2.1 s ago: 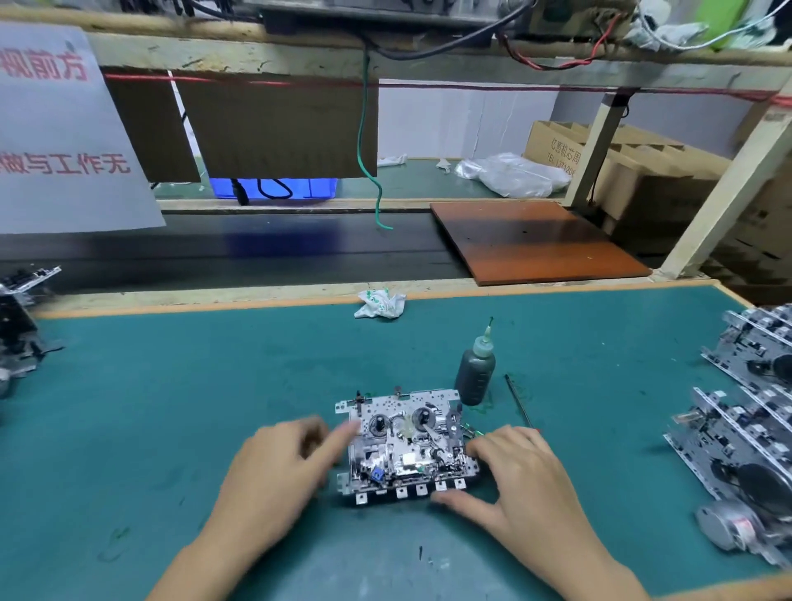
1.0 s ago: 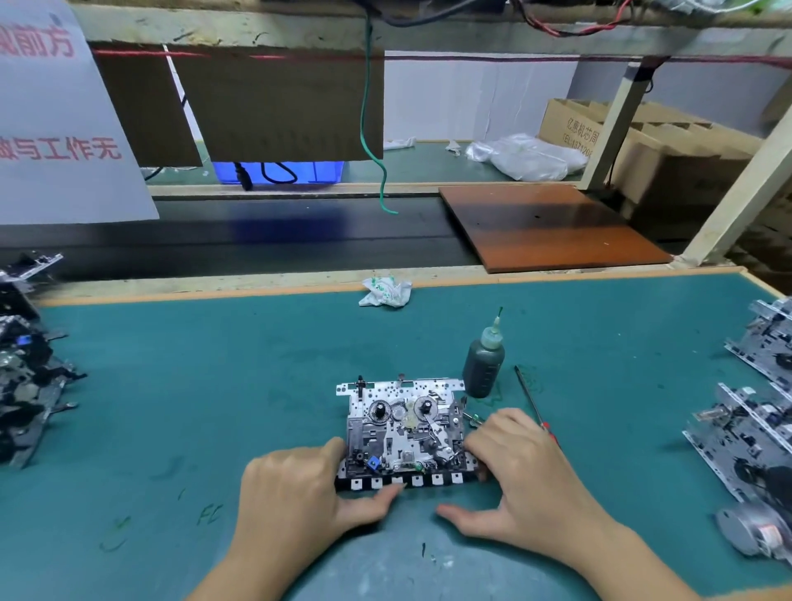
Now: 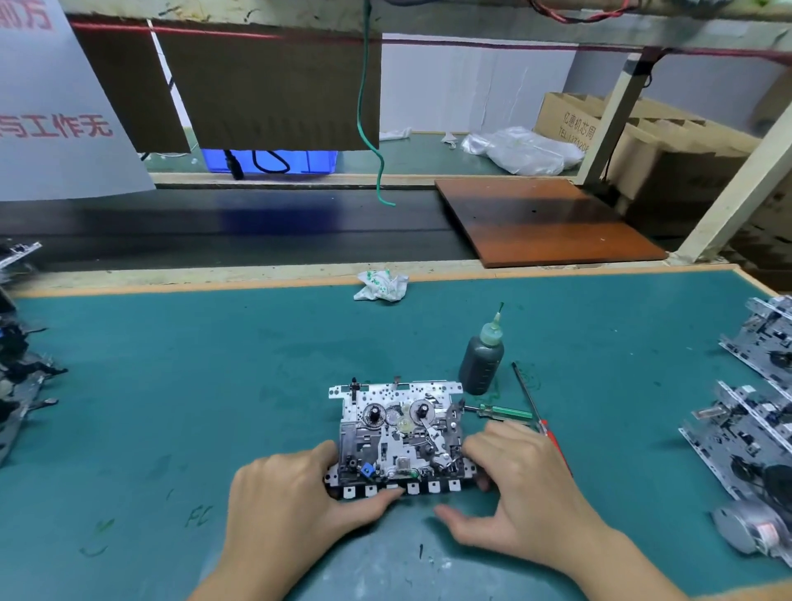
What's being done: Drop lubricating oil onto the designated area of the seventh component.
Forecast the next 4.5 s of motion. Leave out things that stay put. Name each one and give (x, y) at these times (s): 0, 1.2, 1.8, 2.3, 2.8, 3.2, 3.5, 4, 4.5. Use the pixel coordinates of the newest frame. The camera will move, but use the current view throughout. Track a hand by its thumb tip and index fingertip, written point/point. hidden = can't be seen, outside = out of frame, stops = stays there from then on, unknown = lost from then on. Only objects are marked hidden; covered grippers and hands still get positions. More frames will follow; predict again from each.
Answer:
metal cassette mechanism with motor: (401, 439) (397, 444) (398, 443) (404, 445) (380, 461) (372, 464) (376, 464) (383, 465) (388, 457)
left hand: (396, 496)/(324, 504) (377, 499)/(302, 497) (386, 498)/(309, 505) (400, 534)/(315, 511) (305, 422)/(286, 497) (285, 421)/(292, 442) (397, 431)/(415, 388) (400, 431)/(422, 399) (399, 420)/(418, 392)
right hand: (434, 500)/(486, 483) (433, 494)/(483, 489) (426, 517)/(482, 495) (428, 493)/(489, 484) (439, 404)/(452, 489) (434, 444)/(449, 438) (391, 471)/(397, 430) (394, 479)/(399, 433) (440, 484)/(448, 466)

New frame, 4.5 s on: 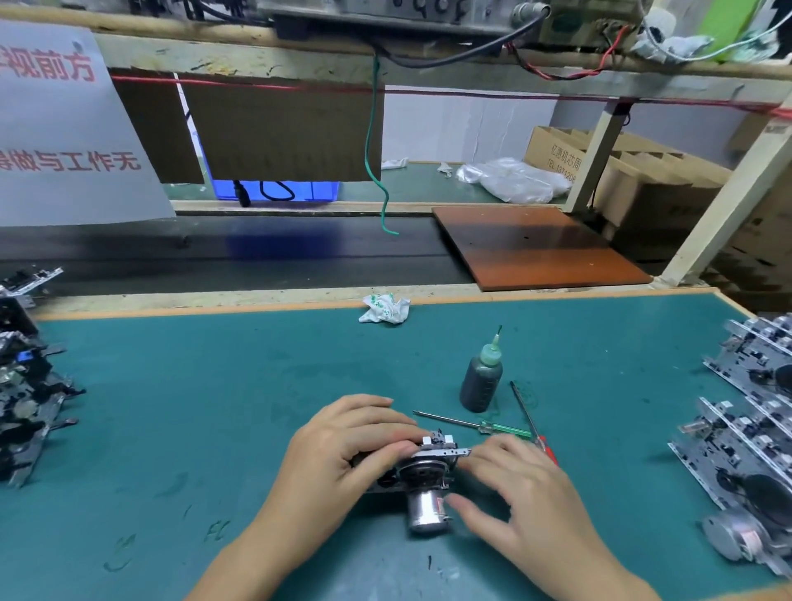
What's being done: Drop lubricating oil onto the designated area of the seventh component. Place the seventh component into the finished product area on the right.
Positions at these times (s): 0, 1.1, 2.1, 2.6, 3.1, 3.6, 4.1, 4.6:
metal cassette mechanism with motor: (398, 471) (400, 468) (401, 460) (665, 328) (731, 372) (735, 379) (717, 360) (717, 360)
left hand: (411, 434)/(426, 409) (417, 438)/(440, 413) (410, 439)/(400, 440) (728, 271)/(693, 259) (743, 332)/(721, 318) (741, 340)/(728, 331) (518, 382)/(520, 378) (16, 491)/outside
right hand: (447, 497)/(453, 480) (446, 485)/(466, 471) (425, 433)/(461, 435) (720, 285)/outside (748, 335)/outside (743, 331)/(772, 344) (529, 388)/(544, 391) (77, 439)/(56, 420)

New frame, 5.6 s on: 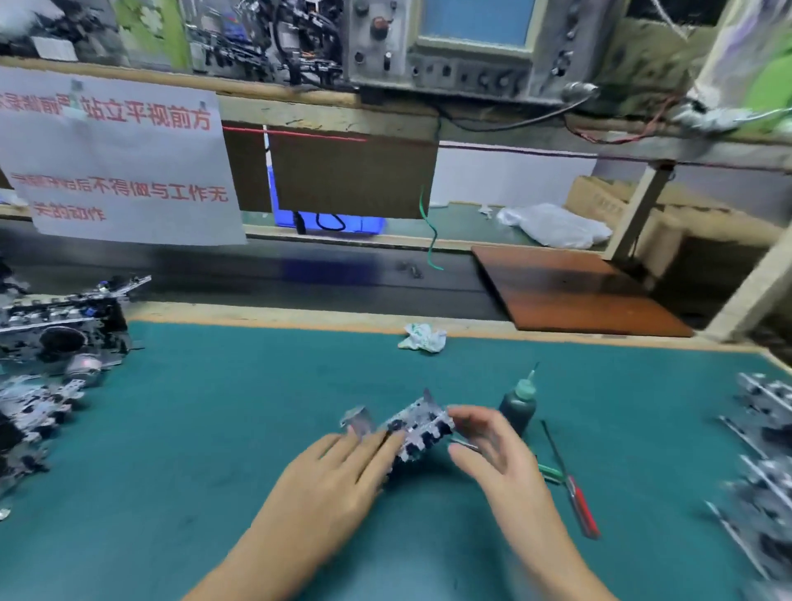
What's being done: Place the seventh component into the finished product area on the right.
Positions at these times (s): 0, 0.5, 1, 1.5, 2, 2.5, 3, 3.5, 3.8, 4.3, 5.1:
metal cassette mechanism with motor: (398, 440) (433, 481) (439, 480) (441, 482) (436, 484) (443, 428) (382, 431) (388, 442) stops
green-handled screwdriver: (526, 466) (526, 466) (526, 466) (526, 466) (526, 466) (526, 466) (484, 457) (469, 476) (470, 488) (469, 486) (480, 484)
left hand: (382, 460)/(392, 442) (429, 567)/(380, 397) (427, 546)/(422, 407) (427, 564)/(416, 408) (430, 560)/(419, 404) (366, 406)/(427, 443) (332, 367)/(419, 397) (354, 384)/(421, 421) (361, 386)/(421, 425) (362, 385)/(420, 423) (368, 385)/(424, 423)
right hand: (445, 458)/(441, 423) (500, 478)/(493, 489) (500, 475)/(490, 488) (499, 474)/(491, 496) (439, 568)/(425, 422) (428, 459)/(397, 452) (458, 444)/(463, 428) (422, 437)/(437, 471) (419, 449)/(442, 482) (418, 449)/(441, 488) (419, 445)/(475, 481)

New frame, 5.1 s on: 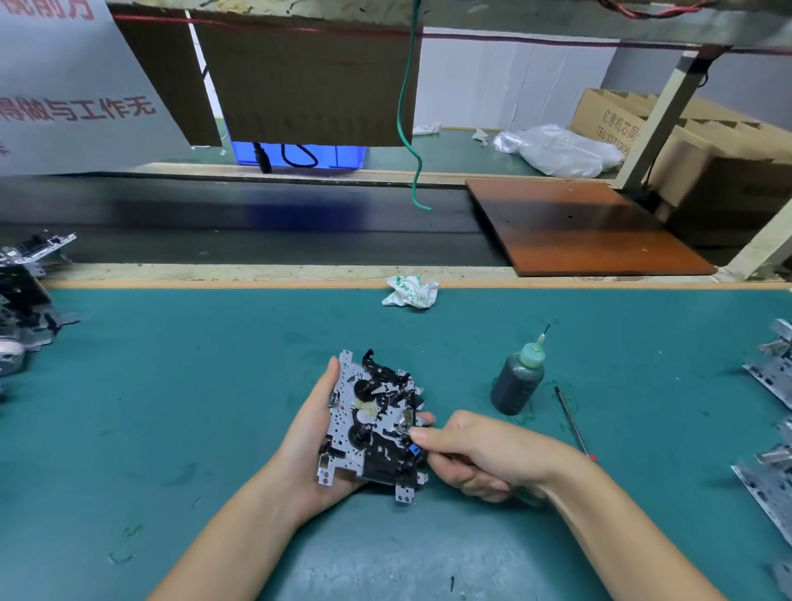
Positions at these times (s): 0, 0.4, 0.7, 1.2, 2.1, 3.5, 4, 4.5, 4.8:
metal cassette mechanism with motor: (374, 425) (368, 422) (359, 403) (364, 413) (358, 397) (375, 432) (376, 429) (370, 433) (347, 429)
green-handled screwdriver: (476, 468) (470, 467) (478, 444) (438, 425) stops
dark oil bottle with green nozzle: (519, 379) (519, 379) (519, 379) (519, 379) (502, 359) (500, 380) (513, 360) (492, 368) (492, 368)
left hand: (342, 356)/(411, 396) (321, 352)/(404, 392) (284, 343)/(386, 380) (313, 358)/(403, 388) (280, 348)/(387, 374) (349, 369)/(419, 402) (344, 369)/(416, 405) (322, 348)/(415, 399) (307, 338)/(398, 390)
right hand: (404, 426)/(471, 470) (410, 416)/(457, 479) (436, 390)/(443, 432) (477, 360)/(478, 342) (498, 350)/(508, 350) (493, 342)/(495, 377) (518, 344)/(505, 344) (489, 361)/(533, 342) (432, 450)/(435, 445)

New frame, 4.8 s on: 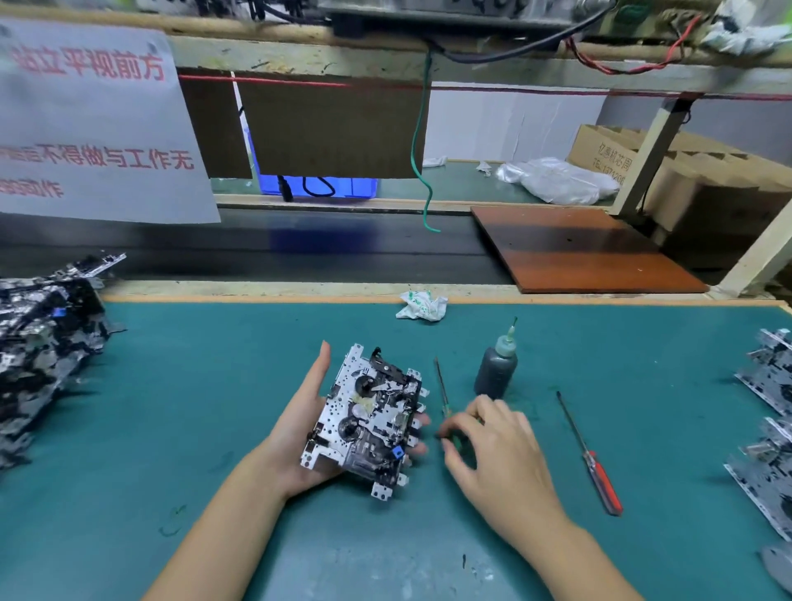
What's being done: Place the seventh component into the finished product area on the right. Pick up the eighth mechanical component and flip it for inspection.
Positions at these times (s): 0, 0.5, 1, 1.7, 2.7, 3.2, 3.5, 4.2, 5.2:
metal cassette mechanism with motor: (368, 421) (409, 467) (432, 455) (442, 456) (444, 455) (439, 449) (439, 452) (439, 455) (436, 459)
left hand: (335, 339)/(412, 389) (376, 354)/(397, 454) (437, 532)/(382, 489) (416, 511)/(355, 516) (429, 537)/(357, 517) (432, 512)/(361, 505) (432, 519)/(365, 510) (429, 537)/(366, 514) (438, 546)/(356, 521)
right hand: (444, 445)/(446, 440) (445, 506)/(474, 467) (462, 498)/(509, 488) (471, 509)/(511, 499) (473, 503)/(507, 495) (466, 495)/(508, 497) (469, 496)/(508, 496) (453, 509)/(511, 506) (465, 508)/(515, 503)

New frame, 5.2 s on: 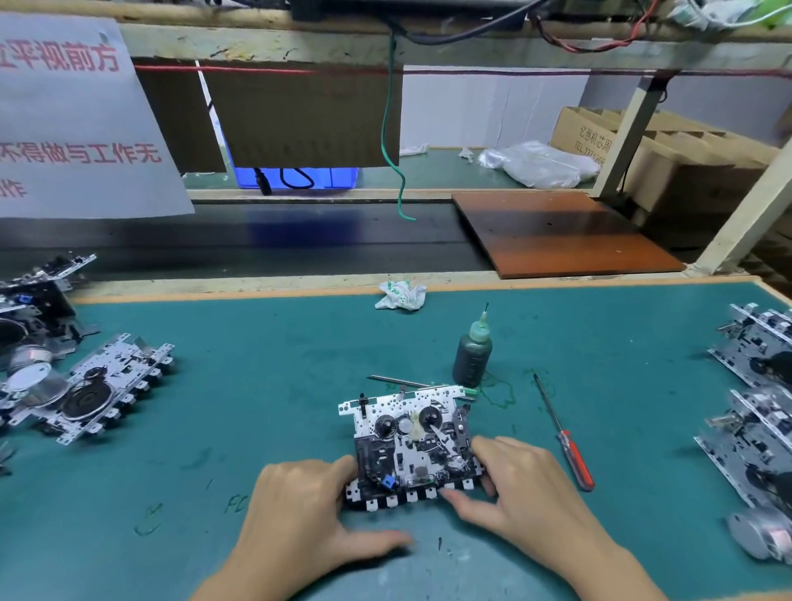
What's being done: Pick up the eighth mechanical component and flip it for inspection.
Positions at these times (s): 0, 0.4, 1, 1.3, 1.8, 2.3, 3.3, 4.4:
left hand: (412, 530)/(333, 510) (414, 511)/(338, 504) (412, 540)/(347, 521) (377, 456)/(351, 490) (362, 423)/(308, 459) (416, 419)/(437, 402) (421, 419)/(443, 409) (419, 422)/(445, 407)
right hand: (440, 492)/(488, 484) (436, 494)/(489, 491) (437, 499)/(501, 495) (466, 436)/(485, 482) (452, 425)/(487, 459) (421, 466)/(421, 418) (448, 463)/(470, 465) (468, 470)/(470, 460)

